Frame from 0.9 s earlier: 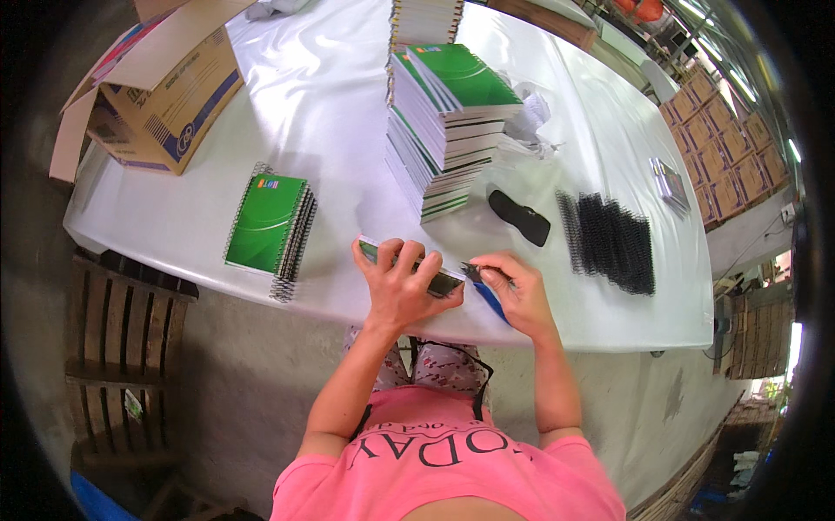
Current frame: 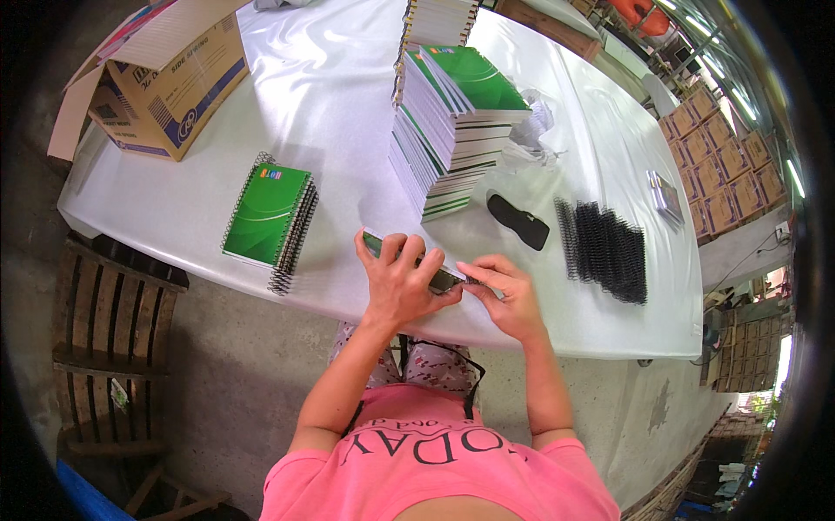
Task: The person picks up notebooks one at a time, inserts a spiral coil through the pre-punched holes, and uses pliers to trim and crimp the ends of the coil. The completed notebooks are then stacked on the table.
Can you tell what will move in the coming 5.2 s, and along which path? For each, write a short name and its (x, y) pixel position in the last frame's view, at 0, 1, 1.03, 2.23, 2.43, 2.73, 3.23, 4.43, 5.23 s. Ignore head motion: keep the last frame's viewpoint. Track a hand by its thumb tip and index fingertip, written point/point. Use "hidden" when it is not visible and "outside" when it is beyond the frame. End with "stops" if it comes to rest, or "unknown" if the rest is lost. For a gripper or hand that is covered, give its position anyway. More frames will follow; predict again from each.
green notebook: (415, 264) (415, 267) (415, 267) (430, 267) (431, 265) (429, 264) (451, 261) (381, 243) (266, 216)
black spiral coil: hidden (484, 311) (480, 313) (426, 254) (426, 253) (431, 254) (458, 250) (384, 222) (247, 190)
flat black rubber pad: (518, 221) (516, 215) (513, 214) (458, 260) (441, 256) (499, 209) (533, 228) stops
left hand: (456, 286)/(435, 259) (449, 288)/(416, 264) (448, 288)/(414, 264) (448, 277)/(396, 226) (446, 279)/(392, 225) (436, 266)/(394, 223) (428, 263)/(421, 242) (347, 255)/(317, 234) (216, 237)/(230, 215)
right hand: (469, 287)/(461, 262) (518, 237)/(518, 216) (512, 239)/(512, 218) (460, 248)/(447, 231) (448, 258)/(432, 236) (506, 225)/(502, 200) (502, 301)/(514, 272) (475, 299)/(486, 268) (287, 153)/(286, 145)

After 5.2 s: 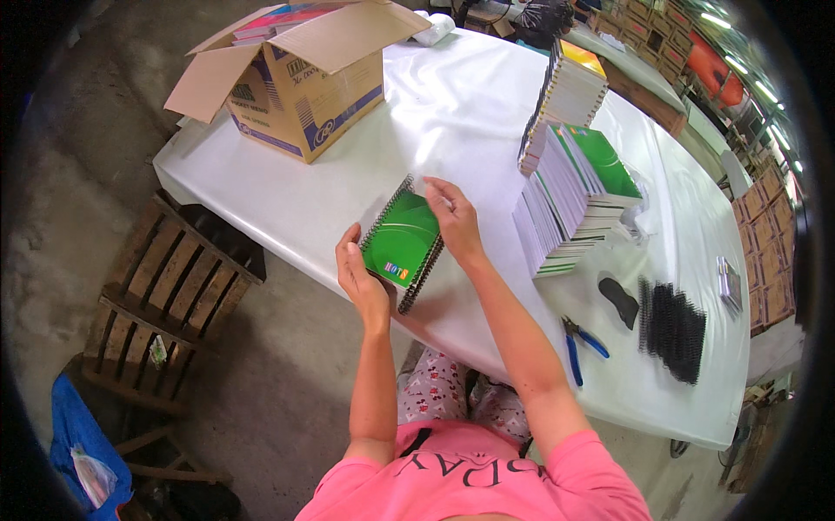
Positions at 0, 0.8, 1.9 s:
green notebook: (604, 162) (597, 164) (509, 320)
left hand: (348, 245)/(363, 229) (399, 323)/(358, 289) (546, 337)/(528, 320)
right hand: (431, 189)/(428, 181) (623, 183)/(633, 180) (662, 302)/(660, 289)

